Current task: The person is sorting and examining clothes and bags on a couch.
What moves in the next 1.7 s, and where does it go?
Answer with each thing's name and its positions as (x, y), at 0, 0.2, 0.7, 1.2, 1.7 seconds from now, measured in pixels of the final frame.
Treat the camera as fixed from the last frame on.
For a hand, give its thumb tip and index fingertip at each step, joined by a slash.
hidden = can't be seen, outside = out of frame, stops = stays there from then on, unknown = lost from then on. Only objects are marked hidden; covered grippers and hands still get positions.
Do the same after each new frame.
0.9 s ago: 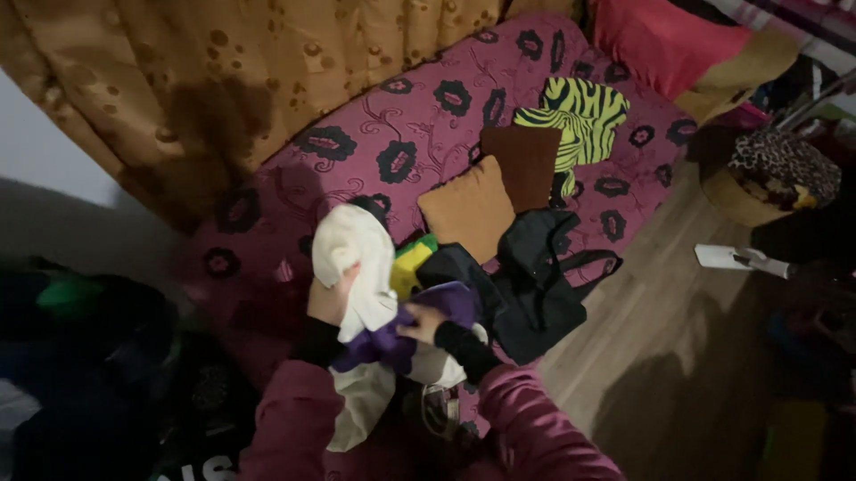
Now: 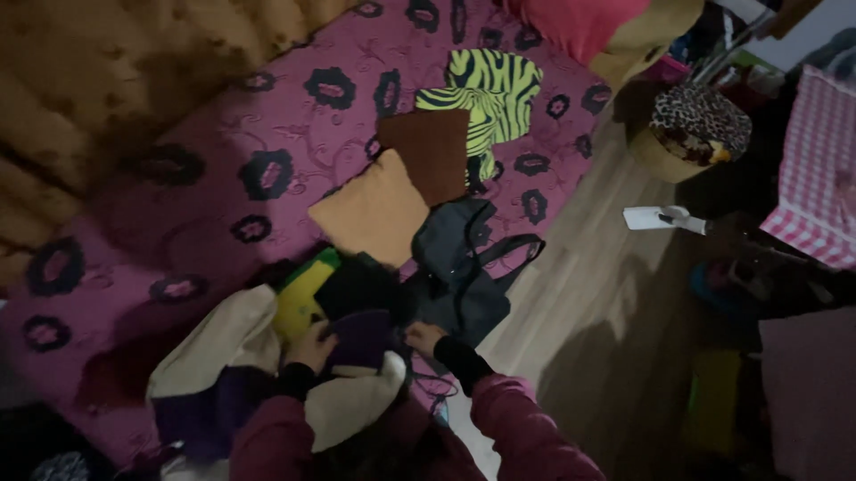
purple and cream garment: (274, 381) (258, 382) stops
black tote bag: (457, 277) (457, 277) (467, 278) (457, 268) (455, 257)
left hand: (337, 334)/(326, 319) (368, 337)/(361, 321) (407, 340)/(398, 325) (414, 328)/(406, 318) (420, 311)/(413, 298)
right hand: (403, 339)/(404, 330) (425, 345)/(427, 338) (441, 337)/(454, 313) (433, 327)/(446, 302) (462, 286)/(468, 275)

